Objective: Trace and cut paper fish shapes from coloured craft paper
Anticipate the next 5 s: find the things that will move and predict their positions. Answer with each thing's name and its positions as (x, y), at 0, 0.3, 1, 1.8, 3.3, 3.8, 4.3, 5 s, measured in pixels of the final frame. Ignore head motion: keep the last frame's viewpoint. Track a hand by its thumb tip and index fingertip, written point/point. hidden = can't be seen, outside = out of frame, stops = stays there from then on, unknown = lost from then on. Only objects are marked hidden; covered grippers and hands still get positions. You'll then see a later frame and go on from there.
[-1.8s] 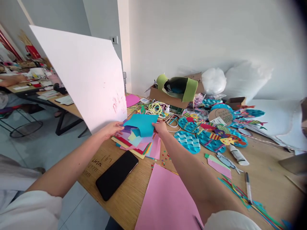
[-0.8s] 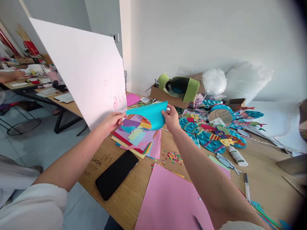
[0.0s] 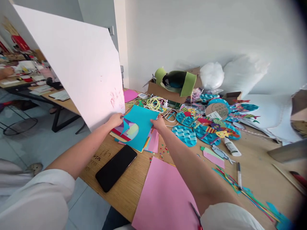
turquoise paper sheet with curved cutout: (141, 124) (140, 111) stops
large pink paper sheet: (166, 195) (166, 195) (166, 195) (166, 195) hidden hidden (136, 128) (137, 133)
red-handled scissors: (197, 216) (197, 216) outside outside outside outside outside outside
left hand: (126, 117)/(125, 115) (122, 125)/(122, 120) outside outside unknown
right hand: (149, 120)/(153, 114) (163, 128)/(165, 122) outside outside outside outside outside outside

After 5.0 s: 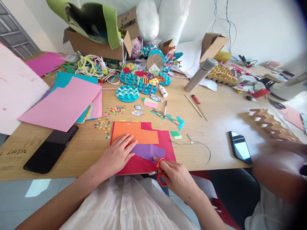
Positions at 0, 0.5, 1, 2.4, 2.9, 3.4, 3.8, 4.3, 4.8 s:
red-handled scissors: (161, 172) (161, 172) (166, 166) (153, 103) (142, 106) (140, 105) (140, 111) (143, 109) (149, 108)
purple paper scrap: (149, 152) (155, 153) (152, 156) (154, 158) stops
left hand: (134, 152)/(137, 142) (139, 162)/(144, 151) (143, 172)/(143, 161) (140, 178)/(144, 161) (144, 177)/(143, 161) (142, 167)/(143, 156) (134, 116)/(134, 113) (136, 112)/(135, 108) unknown
right hand: (166, 170)/(160, 172) (168, 171)/(161, 172) (171, 165)/(166, 165) (152, 103)/(152, 103) (143, 107)/(142, 106) (141, 105)/(142, 106) (141, 113)/(140, 111) (143, 112)/(141, 111) (142, 108)/(146, 108)

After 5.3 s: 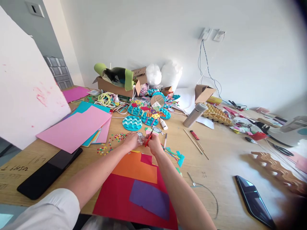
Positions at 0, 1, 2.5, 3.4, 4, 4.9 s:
red-handled scissors: (148, 139) (150, 139) (170, 162) (165, 159) stops
white paper fish template: (140, 140) (135, 141) (148, 172) stops
grey pen with black ends: (165, 141) (165, 141) (165, 141) (165, 141) (166, 139) (171, 138)
left hand: (141, 140)/(140, 136) (135, 143)/(135, 138) (147, 189)/(147, 176) stops
right hand: (140, 137)/(146, 138) (144, 137)/(150, 138) (166, 169)/(169, 166) (165, 166)/(163, 162) (164, 139)/(166, 137) (170, 139)/(167, 136)

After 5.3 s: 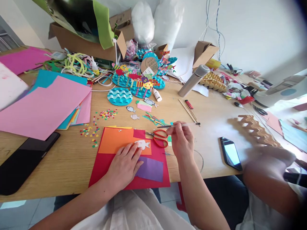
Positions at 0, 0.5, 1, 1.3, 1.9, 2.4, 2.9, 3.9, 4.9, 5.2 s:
grey pen with black ends: (178, 125) (161, 133) (161, 135) (157, 135) (152, 133) (170, 130) (172, 131) (167, 131) (144, 133) (144, 133)
right hand: (177, 124)/(173, 125) (157, 130)/(157, 133) (157, 132)/(156, 135) (151, 133)/(151, 136) (147, 132)/(147, 135) (169, 126)/(167, 130) (169, 127)/(168, 132) (164, 127)/(164, 132) (141, 130)/(142, 134) (140, 131)/(142, 135)

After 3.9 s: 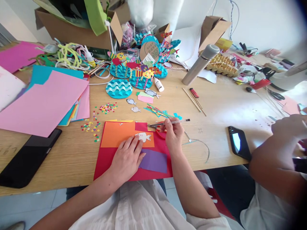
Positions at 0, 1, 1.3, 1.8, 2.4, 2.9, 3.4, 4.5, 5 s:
grey pen with black ends: (170, 123) (145, 126) (145, 126) (145, 125) (149, 123) (151, 124) (154, 124) (159, 127) (160, 128)
right hand: (167, 118)/(166, 124) (142, 123)/(144, 127) (141, 124)/(143, 128) (142, 123)/(144, 127) (147, 122)/(149, 126) (146, 125)/(149, 128) (148, 126)/(151, 128) (151, 127)/(153, 130) (152, 130)/(154, 133)

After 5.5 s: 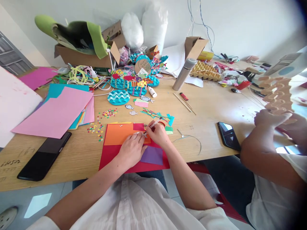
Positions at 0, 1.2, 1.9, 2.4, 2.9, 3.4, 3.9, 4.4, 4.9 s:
white paper fish template: (143, 135) (144, 134) (144, 134) (143, 134) (143, 134) (143, 134) (142, 134) (137, 135) (136, 135)
grey pen with black ends: (153, 125) (157, 126) (157, 127) (157, 127) (157, 127) (156, 127) (155, 125) (142, 123) (140, 123)
right hand: (147, 128)/(149, 130) (152, 126)/(153, 129) (153, 127)/(154, 130) (152, 128)/(153, 131) (151, 129)/(153, 132) (151, 130)/(153, 133) (147, 125)/(150, 129) (136, 126)/(139, 129) (134, 126)/(137, 130)

